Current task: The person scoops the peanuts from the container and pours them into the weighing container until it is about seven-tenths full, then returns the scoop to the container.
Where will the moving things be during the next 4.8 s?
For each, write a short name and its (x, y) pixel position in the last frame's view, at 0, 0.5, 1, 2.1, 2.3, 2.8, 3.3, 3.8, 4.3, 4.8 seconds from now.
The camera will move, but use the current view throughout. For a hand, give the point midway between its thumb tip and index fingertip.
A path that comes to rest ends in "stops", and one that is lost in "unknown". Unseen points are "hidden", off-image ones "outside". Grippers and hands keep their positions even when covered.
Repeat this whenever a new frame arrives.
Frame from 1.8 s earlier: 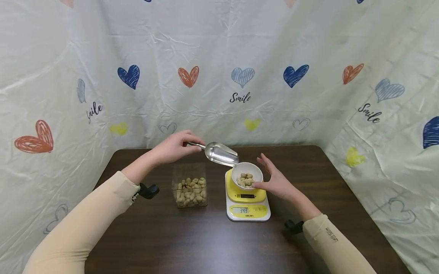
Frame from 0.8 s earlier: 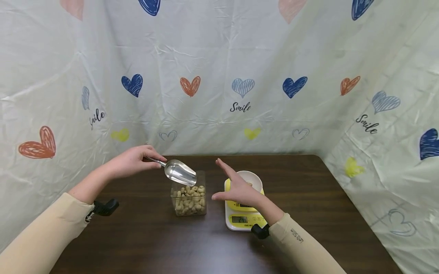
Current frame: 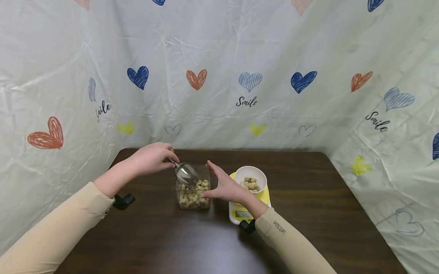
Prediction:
left hand: (181, 166) (188, 167) (195, 170) (188, 171) (186, 171) (184, 170) stops

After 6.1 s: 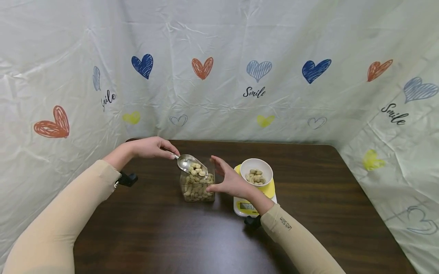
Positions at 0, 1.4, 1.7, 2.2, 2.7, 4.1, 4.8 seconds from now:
metal scoop: (191, 164) (199, 154) (210, 152) (229, 154) (239, 155) (223, 146) (191, 163)
left hand: (182, 157) (188, 148) (198, 145) (218, 146) (231, 148) (213, 139) (184, 154)
right hand: (215, 172) (263, 161) (270, 169) (267, 173) (267, 173) (267, 165) (222, 172)

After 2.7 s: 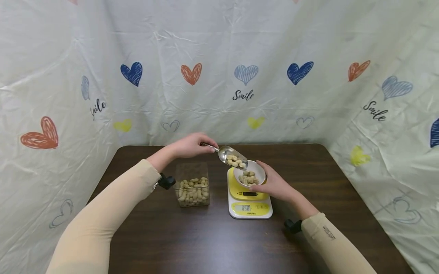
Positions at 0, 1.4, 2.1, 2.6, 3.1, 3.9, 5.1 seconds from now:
metal scoop: (230, 157) (214, 149) (183, 167) (185, 172) (194, 176) (190, 179) (188, 177)
left hand: (222, 150) (204, 142) (176, 159) (185, 166) (196, 169) (192, 171) (181, 168)
right hand: (259, 173) (257, 165) (214, 175) (208, 175) stops

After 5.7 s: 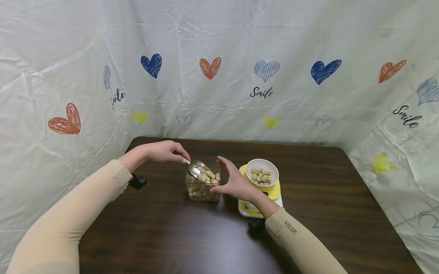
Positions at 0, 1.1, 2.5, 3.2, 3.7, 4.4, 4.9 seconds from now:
metal scoop: (200, 170) (198, 171) (197, 167) (194, 166) (193, 165) (193, 163) (193, 160)
left hand: (193, 162) (191, 162) (188, 159) (185, 158) (184, 160) (182, 159) (182, 156)
right hand: (220, 172) (219, 173) (220, 172) (220, 172) (222, 172) (246, 166) (275, 166)

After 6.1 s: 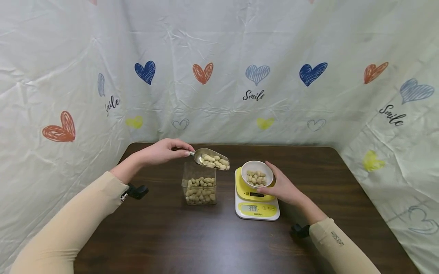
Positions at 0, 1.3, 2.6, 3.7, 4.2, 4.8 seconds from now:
metal scoop: (209, 158) (242, 158) (239, 155) (208, 150) (194, 158) (193, 171)
left hand: (197, 153) (235, 150) (233, 148) (196, 144) (182, 153) (188, 163)
right hand: (268, 175) (268, 175) (268, 175) (262, 165) (235, 169) (216, 173)

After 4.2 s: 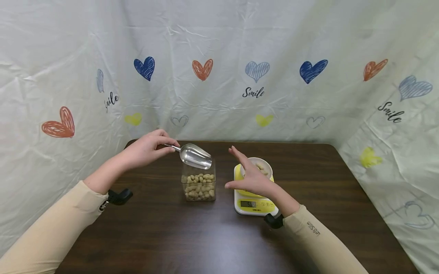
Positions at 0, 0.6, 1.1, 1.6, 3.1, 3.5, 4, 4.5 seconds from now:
metal scoop: (193, 155) (193, 168) (196, 171) (197, 171) (194, 169) (194, 169) (191, 166) (188, 164)
left hand: (182, 150) (187, 160) (198, 167) (197, 163) (185, 162) (185, 162) (181, 161) (178, 160)
right hand: (234, 166) (216, 170) (214, 171) (214, 172) (213, 172) (215, 172) (214, 171) (219, 168)

